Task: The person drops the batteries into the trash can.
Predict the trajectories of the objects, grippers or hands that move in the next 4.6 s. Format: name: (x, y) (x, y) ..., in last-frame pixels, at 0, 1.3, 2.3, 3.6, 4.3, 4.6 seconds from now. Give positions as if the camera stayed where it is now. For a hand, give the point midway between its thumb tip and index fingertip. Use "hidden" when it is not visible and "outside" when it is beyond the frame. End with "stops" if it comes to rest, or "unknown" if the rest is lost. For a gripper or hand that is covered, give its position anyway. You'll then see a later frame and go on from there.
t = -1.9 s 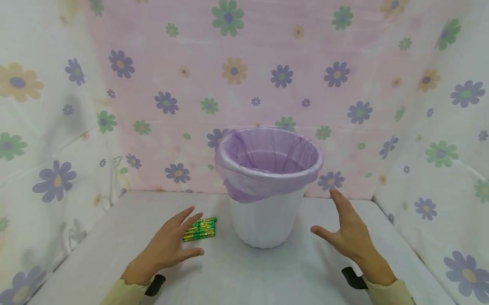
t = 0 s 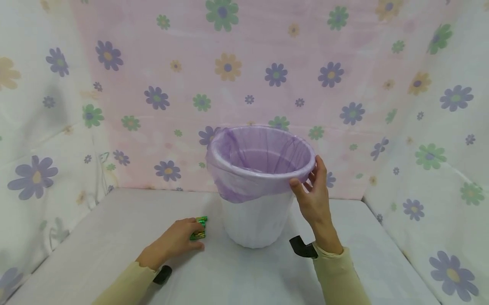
green and yellow battery: (198, 236) (201, 240) (198, 221) (252, 147) (264, 154) (264, 156)
left hand: (199, 241) (201, 243) (197, 227) (249, 153) (261, 158) (260, 161)

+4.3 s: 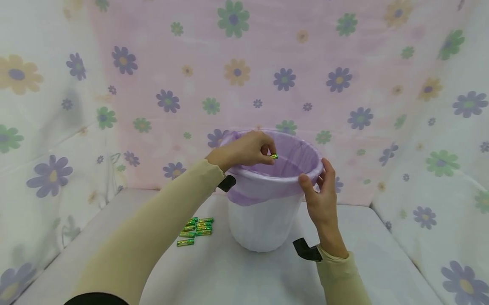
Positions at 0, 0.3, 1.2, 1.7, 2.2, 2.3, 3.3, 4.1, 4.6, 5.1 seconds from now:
left hand: (268, 161) (268, 163) (267, 158) (250, 157) (226, 167) (222, 171) (204, 217) (192, 239) (190, 244) (191, 247)

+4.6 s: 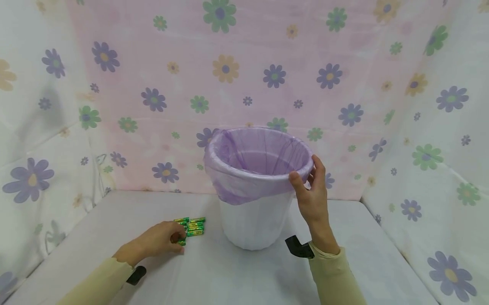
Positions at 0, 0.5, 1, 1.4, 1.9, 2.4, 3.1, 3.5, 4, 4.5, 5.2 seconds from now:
green and yellow battery: (180, 242) (180, 244) (182, 245) (183, 242) (191, 231) (201, 210) (224, 168) (246, 151) (255, 151) (259, 155) hidden
left hand: (180, 246) (181, 249) (183, 249) (184, 247) (190, 236) (200, 216) (223, 173) (245, 155) (254, 155) stops

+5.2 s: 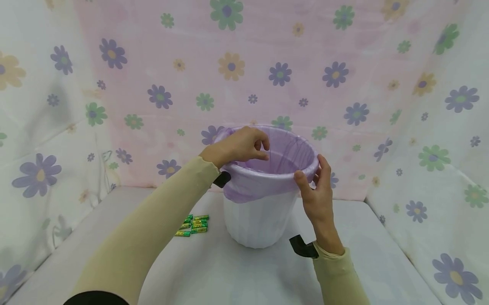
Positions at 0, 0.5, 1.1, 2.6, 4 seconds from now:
left hand: (262, 155) (252, 152) (228, 159) (205, 214) (201, 234)

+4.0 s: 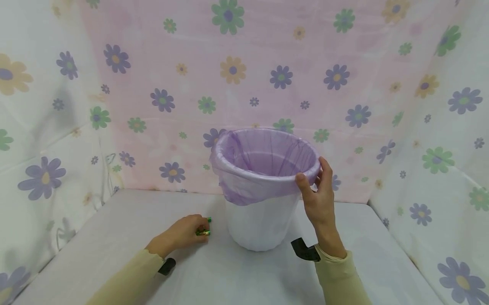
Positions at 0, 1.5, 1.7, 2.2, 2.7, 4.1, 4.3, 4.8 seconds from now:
green and yellow battery: (203, 233) (212, 236) (214, 236) (219, 224) (223, 201) (266, 151) (267, 153) (257, 162)
left hand: (203, 236) (210, 238) (213, 239) (216, 228) (220, 205) (263, 154) stops

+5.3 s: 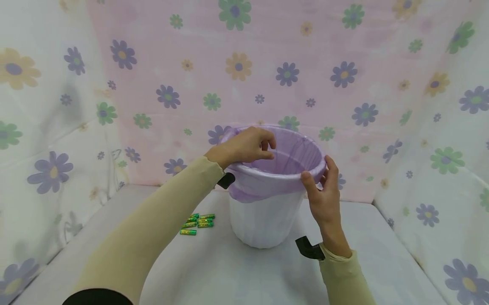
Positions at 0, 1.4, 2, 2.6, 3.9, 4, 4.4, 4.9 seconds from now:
green and yellow battery: (188, 232) (188, 232) (188, 232) (188, 232) (190, 234) (191, 234) (191, 234) (198, 230)
left hand: (268, 155) (218, 159) (208, 196) (199, 219) (189, 237) (189, 237) (190, 237) (196, 233)

